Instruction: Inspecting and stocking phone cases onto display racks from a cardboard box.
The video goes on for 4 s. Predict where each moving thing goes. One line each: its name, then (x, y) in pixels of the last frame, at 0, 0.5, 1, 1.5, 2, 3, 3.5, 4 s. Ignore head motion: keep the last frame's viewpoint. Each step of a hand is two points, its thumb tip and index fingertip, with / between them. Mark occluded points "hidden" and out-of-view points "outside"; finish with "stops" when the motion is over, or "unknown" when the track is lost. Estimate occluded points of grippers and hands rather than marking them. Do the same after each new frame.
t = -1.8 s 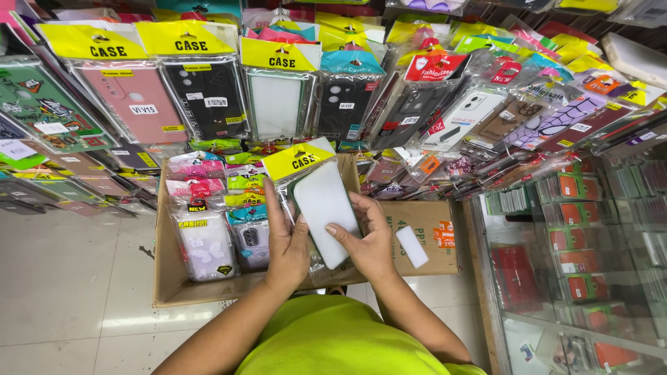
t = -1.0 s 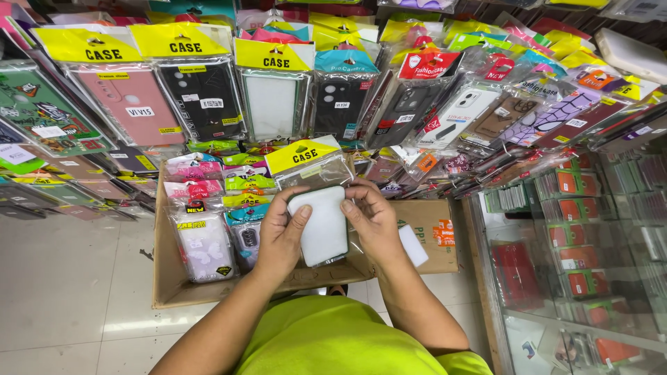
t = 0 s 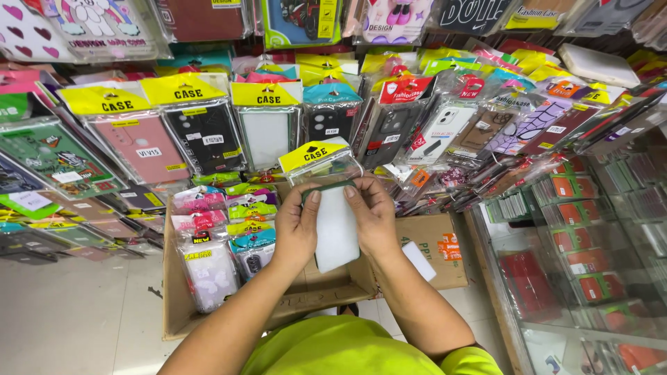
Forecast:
dark green phone case with white insert: (333, 226) (328, 208) (348, 204) (347, 184) (338, 175) (358, 203) (351, 212) (375, 201)
clear plastic sleeve with yellow CASE header: (327, 195) (314, 195) (337, 222) (342, 230) (335, 225) (292, 181) (338, 150) (326, 160)
left hand: (318, 195)/(323, 190) (307, 176)/(311, 173) (342, 220)/(336, 219) (346, 225)/(336, 232) (345, 219)/(333, 220) (296, 208)/(296, 201) (334, 235)/(334, 215) (326, 223)/(326, 214)
right hand: (348, 189)/(347, 188) (339, 206)/(343, 193) (368, 190)/(365, 190) (365, 203)/(361, 202) (356, 211)/(381, 183) (364, 219)/(359, 207) (365, 224)/(359, 221) (380, 222)/(378, 216)

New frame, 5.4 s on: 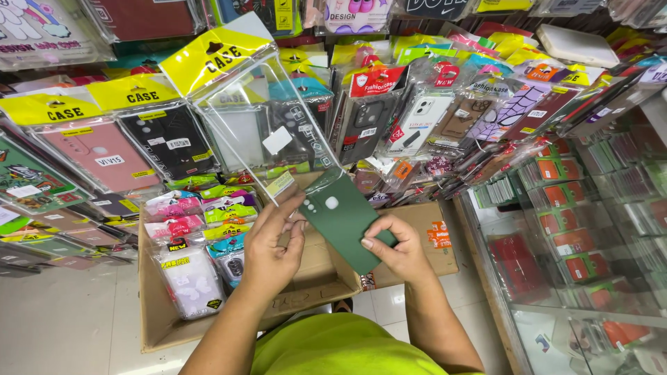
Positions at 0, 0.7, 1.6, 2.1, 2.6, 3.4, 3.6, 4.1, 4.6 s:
dark green phone case with white insert: (347, 222) (342, 219) (326, 213) (339, 230) (343, 182) (325, 186) (326, 184) (326, 187) (328, 192)
clear plastic sleeve with yellow CASE header: (258, 120) (248, 119) (279, 156) (309, 161) (339, 168) (321, 180) (324, 176) (325, 183) (327, 180)
left hand: (299, 224)/(302, 198) (298, 219)/(297, 212) (311, 246)/(303, 190) (316, 256)/(317, 194) (331, 266)/(353, 212) (333, 286)/(342, 236) (336, 261)/(340, 242) (331, 236)/(325, 232) (331, 237)/(316, 210)
right hand: (365, 242)/(372, 237) (359, 240)/(367, 235) (361, 270)/(362, 209) (362, 295)/(353, 219) (355, 244)/(368, 222) (361, 246)/(357, 234) (358, 245)/(356, 236) (355, 232)/(366, 237) (348, 233)/(354, 208)

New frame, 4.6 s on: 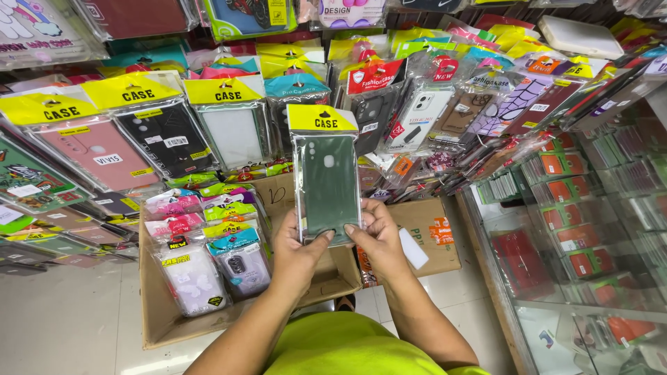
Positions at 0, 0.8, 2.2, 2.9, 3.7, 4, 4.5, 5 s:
dark green phone case with white insert: (328, 186) (340, 195) (380, 198) (322, 200) (294, 183) (301, 190) (301, 189) (310, 194)
clear plastic sleeve with yellow CASE header: (327, 175) (340, 180) (390, 187) (311, 186) (282, 170) (288, 176) (287, 177) (297, 180)
left hand: (332, 232)/(316, 205) (329, 233)/(335, 218) (354, 231)/(336, 196) (336, 240)/(344, 215) (290, 204)/(303, 191) (289, 214)/(313, 201) (292, 217)/(312, 207) (300, 220)/(321, 212)
right hand: (348, 227)/(354, 203) (364, 224)/(354, 213) (373, 228)/(368, 216) (347, 243)/(350, 208) (356, 253)/(352, 244) (346, 236)/(345, 224) (351, 229)/(346, 219) (349, 231)/(341, 222)

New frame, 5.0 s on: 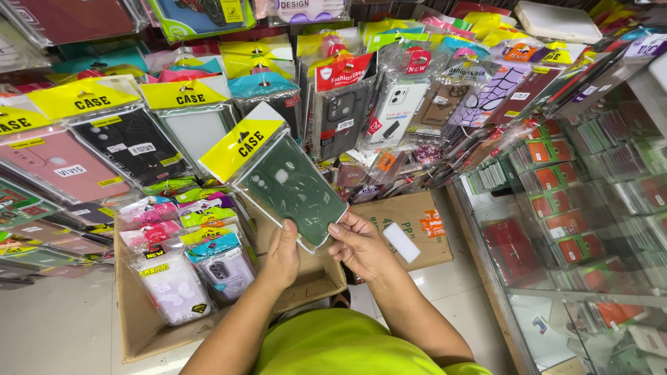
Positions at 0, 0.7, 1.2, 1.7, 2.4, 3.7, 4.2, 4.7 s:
dark green phone case with white insert: (293, 192) (288, 192) (281, 205) (292, 220) (321, 232) (300, 227) (320, 256) (323, 254)
clear plastic sleeve with yellow CASE header: (279, 178) (273, 179) (237, 173) (222, 172) (180, 168) (178, 163) (243, 154) (271, 152)
left hand: (284, 220)/(306, 210) (279, 219)/(299, 206) (227, 206)/(254, 185) (209, 200)/(226, 169) (180, 197)/(209, 185) (272, 218)/(248, 180) (275, 249)/(252, 180) (277, 227)/(235, 182)
right hand: (335, 227)/(326, 218) (337, 230)/(330, 222) (330, 240)/(324, 236) (333, 243)/(329, 237) (359, 251)/(351, 237) (336, 272)/(331, 215) (328, 253)/(325, 209) (330, 250)/(322, 221)

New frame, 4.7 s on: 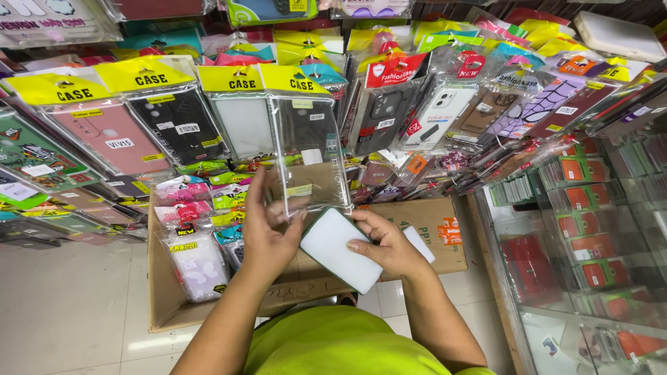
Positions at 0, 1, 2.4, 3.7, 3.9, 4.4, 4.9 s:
dark green phone case with white insert: (343, 250) (352, 229) (331, 183) (313, 177) (316, 178) (322, 180) (375, 192)
clear plastic sleeve with yellow CASE header: (304, 144) (310, 139) (326, 173) (311, 168) (313, 170) (318, 167) (385, 179)
left hand: (302, 219)/(266, 170) (314, 224)/(315, 194) (325, 261)/(348, 215) (320, 235)/(312, 238) (320, 233)/(307, 228) (322, 232)/(279, 197) (337, 227)/(314, 188)
right hand: (350, 247)/(345, 218) (357, 227)/(367, 197) (350, 243)/(365, 205) (350, 228)/(357, 232) (350, 223)/(366, 231) (337, 238)/(355, 222) (370, 225)/(369, 207)

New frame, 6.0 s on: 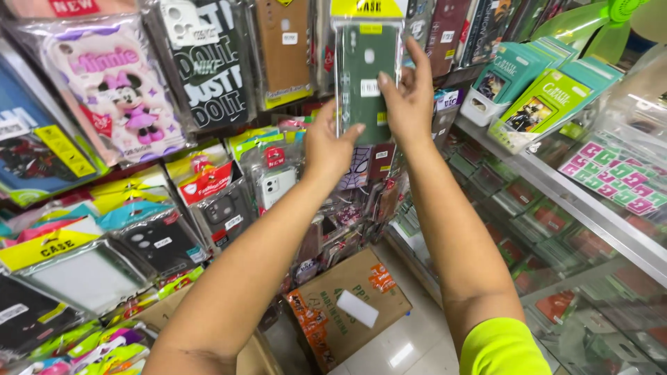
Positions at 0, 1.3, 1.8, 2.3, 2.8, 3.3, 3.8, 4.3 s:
dark green phone case with white insert: (368, 83) (408, 24) (464, 7) (465, 11) (450, 18) (450, 15) (449, 10) hidden
clear plastic sleeve with yellow CASE header: (368, 68) (408, 13) outside outside (452, 4) (454, 0) outside hidden
left hand: (362, 126)/(347, 98) (406, 63)/(395, 48) (443, 54)/outside (449, 56)/(460, 19) (437, 66)/(446, 28) (437, 80)/(436, 46) (405, 147)/(413, 131) (163, 334)/(166, 309)
right hand: (380, 80)/(408, 39) (418, 17)/outside outside outside (460, 8)/outside (452, 32)/(457, 28) (430, 72)/(435, 65) (244, 286)/(241, 284)

